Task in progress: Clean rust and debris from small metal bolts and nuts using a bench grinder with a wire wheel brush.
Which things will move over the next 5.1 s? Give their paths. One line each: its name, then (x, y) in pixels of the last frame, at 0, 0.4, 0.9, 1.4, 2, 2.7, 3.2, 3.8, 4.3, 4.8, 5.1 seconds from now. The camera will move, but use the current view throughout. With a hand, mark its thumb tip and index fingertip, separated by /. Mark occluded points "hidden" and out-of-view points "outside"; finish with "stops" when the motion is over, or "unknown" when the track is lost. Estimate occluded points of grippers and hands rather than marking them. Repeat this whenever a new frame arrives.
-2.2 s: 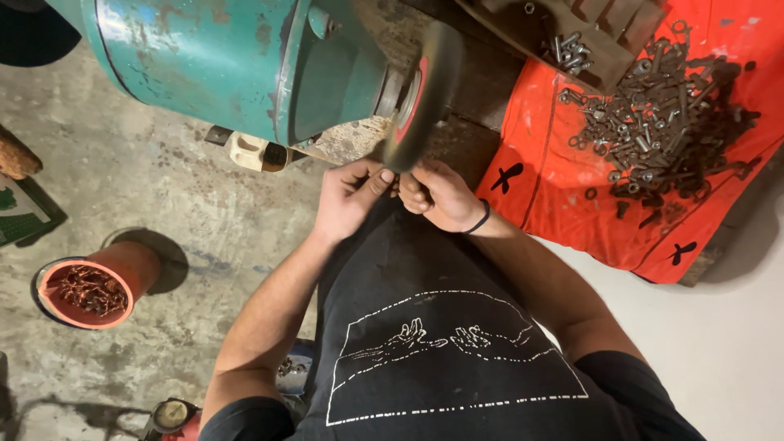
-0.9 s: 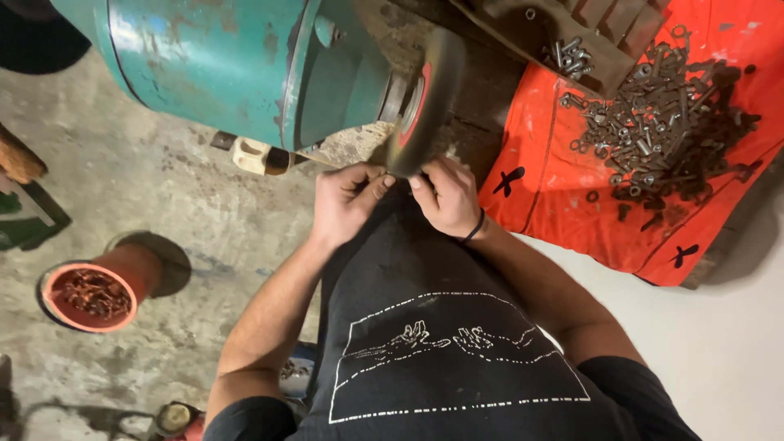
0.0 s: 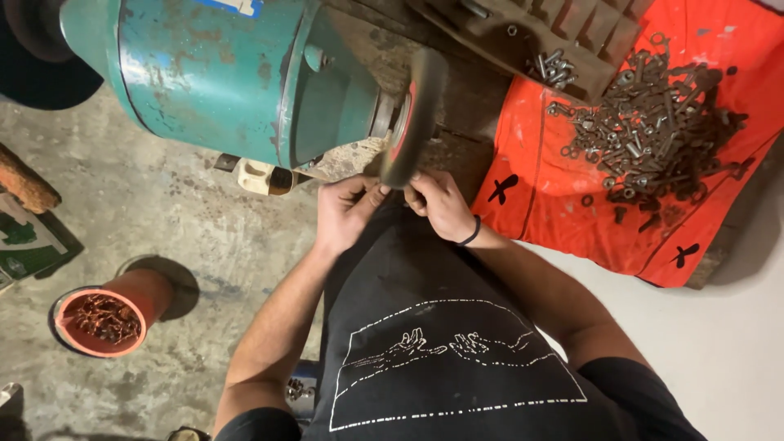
small metal bolt: (397, 187) (395, 182) (394, 179) (403, 195) (397, 178) (409, 181) (395, 199) (406, 199) (415, 187) stops
left hand: (385, 187)/(383, 187) (385, 178)/(382, 179) (383, 178)/(382, 180) (394, 196)/(398, 192) (392, 183)/(394, 178) (401, 185)/(399, 185) (385, 206)/(384, 196) (396, 211)/(398, 187) (397, 194)/(402, 189) (403, 189)/(407, 188) (404, 187)/(407, 190)
right hand: (414, 172)/(407, 191) (413, 166)/(409, 186) (411, 166)/(426, 186) (398, 203)/(403, 189) (396, 185)/(393, 176) (408, 185)/(409, 198) (392, 209)/(395, 188) (413, 200)/(420, 190) (413, 193)/(421, 183) (415, 184)/(419, 175) (416, 184)/(422, 177)

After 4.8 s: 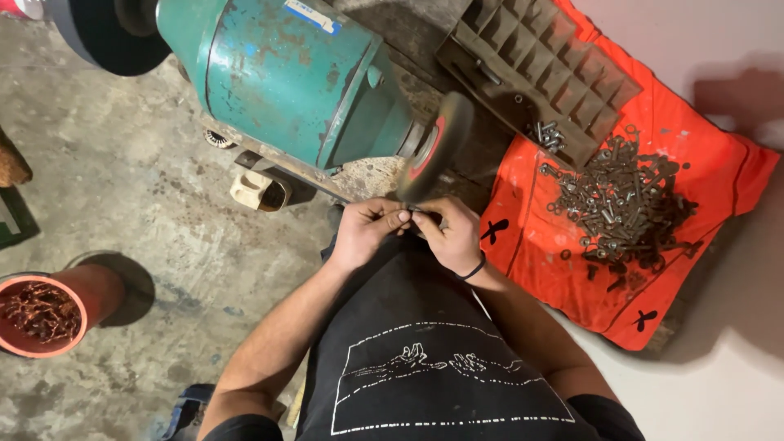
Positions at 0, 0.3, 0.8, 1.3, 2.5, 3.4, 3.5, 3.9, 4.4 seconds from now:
right hand: (418, 211)/(422, 204) (417, 211)/(425, 206) (419, 213)/(423, 209) (419, 212)/(422, 209) (426, 211)/(421, 220) stops

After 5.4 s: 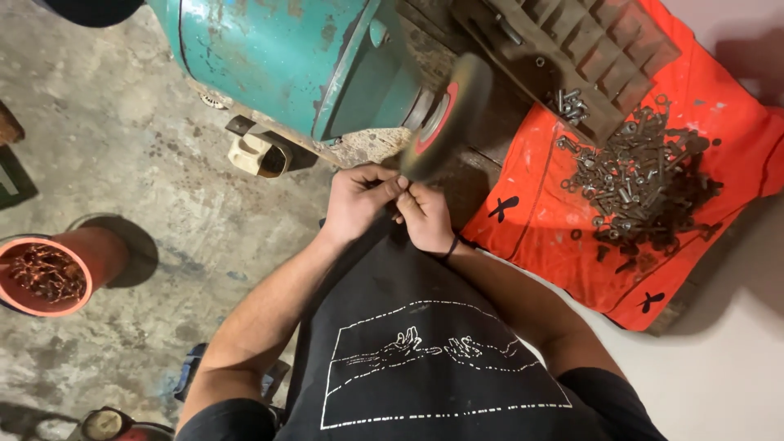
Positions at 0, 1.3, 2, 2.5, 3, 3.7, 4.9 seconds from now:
small metal bolt: (405, 185) (405, 190) (397, 182) (446, 233) hidden hidden hidden
left hand: (402, 183)/(405, 185) (400, 193)/(401, 191) (391, 190)/(392, 189) (444, 233)/(439, 230) (521, 196)/(517, 195) (549, 101)/(526, 117) (528, 241)/(529, 220)
right hand: (401, 192)/(395, 200) (400, 198)/(404, 208) (396, 197)/(393, 195) (453, 248)/(457, 249) (557, 254)/(551, 257) (581, 253)/(573, 256) (577, 247)/(570, 233)

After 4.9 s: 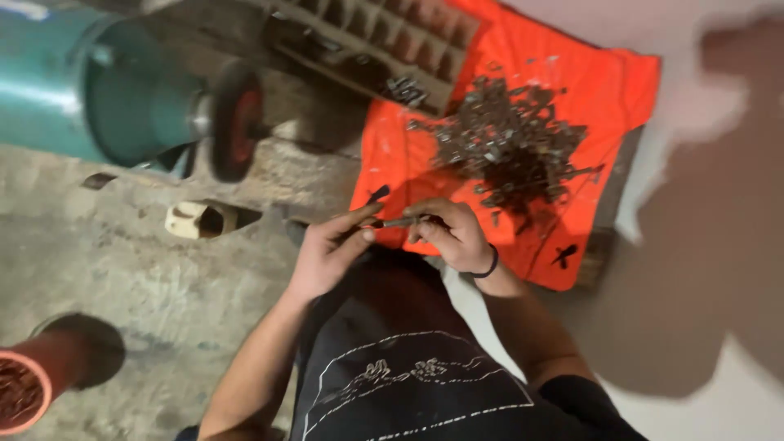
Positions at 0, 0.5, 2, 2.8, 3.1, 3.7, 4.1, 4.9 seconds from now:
long rusty bolt: (397, 222) (308, 224) (285, 209) (274, 210) (273, 207) (280, 208) (279, 208) (272, 210)
left hand: (367, 231)/(372, 209) (289, 233)/(294, 223) (263, 213)/(268, 215) (257, 215)/(263, 217) (254, 213)/(258, 216) (264, 214)/(267, 220) (261, 212)/(269, 218) (254, 211)/(268, 211)
right hand: (421, 223)/(411, 210) (324, 224)/(322, 217) (300, 213)/(305, 210) (281, 208)/(282, 203) (283, 210)/(284, 205) (291, 208)/(290, 204) (293, 207)/(298, 216) (281, 211)/(285, 210)

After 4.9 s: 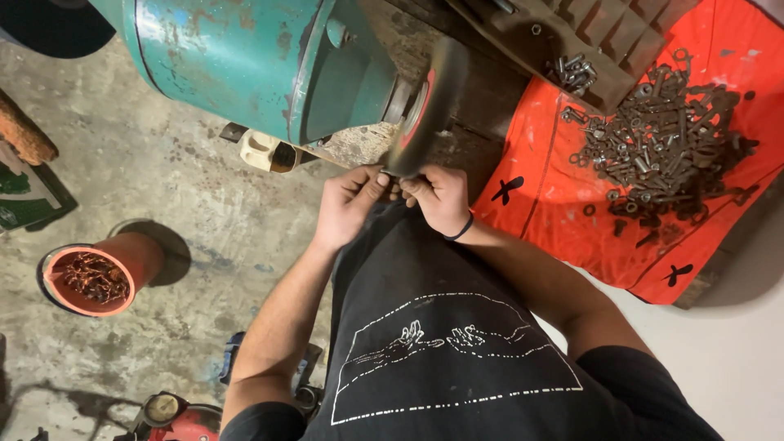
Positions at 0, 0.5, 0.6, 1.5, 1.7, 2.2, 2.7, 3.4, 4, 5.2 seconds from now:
long rusty bolt: (396, 176) (400, 177) (398, 175) (401, 179) (399, 180) (388, 177) (412, 176) stops
left hand: (384, 177)/(394, 178) (389, 177)/(396, 186) (388, 176)/(396, 187) (391, 181)/(395, 185) (387, 180)/(392, 182) (376, 178)/(384, 181) (394, 180)/(398, 181) (398, 179)/(399, 185) (403, 177)/(403, 183) (394, 178)/(395, 184)
right hand: (403, 178)/(403, 177) (409, 175)/(408, 177) (410, 176)/(409, 178) (414, 175)/(412, 184) (409, 179)/(407, 180) (401, 178)/(398, 181) (410, 185)/(414, 174) (415, 177)/(413, 178) (422, 173)/(422, 177) (413, 176)/(418, 176)

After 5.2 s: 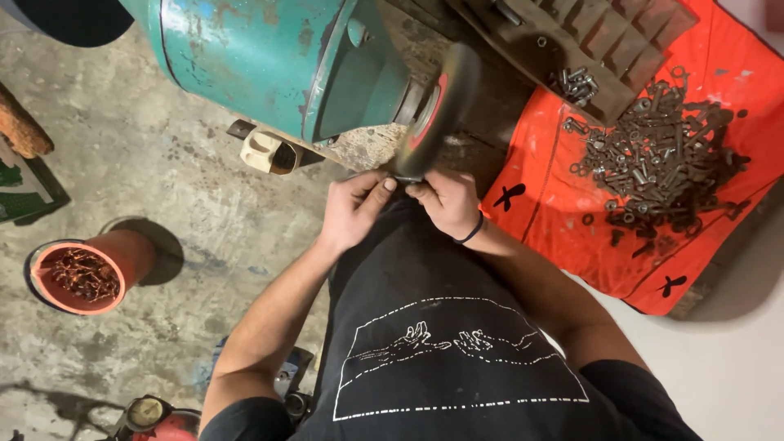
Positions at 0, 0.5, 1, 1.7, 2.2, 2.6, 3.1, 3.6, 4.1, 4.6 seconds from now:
long rusty bolt: (407, 180) (412, 182) (414, 184) (406, 178) (407, 179) (398, 204) (420, 181) (430, 177) stops
left hand: (392, 181)/(391, 187) (400, 185)/(397, 182) (403, 187)/(401, 187) (403, 177)/(405, 175) (403, 179)/(397, 190) (405, 212)/(405, 208) (406, 187)/(412, 178) (411, 181)/(413, 181) (417, 177)/(413, 188) (416, 177)/(412, 187)
right hand: (410, 180)/(415, 180) (418, 183)/(422, 174) (422, 184)/(422, 179) (406, 187)/(396, 191) (407, 187)/(396, 198) (410, 209)/(403, 190) (422, 185)/(429, 173) (426, 179)/(432, 175) (432, 176)/(435, 177) (433, 177)/(431, 179)

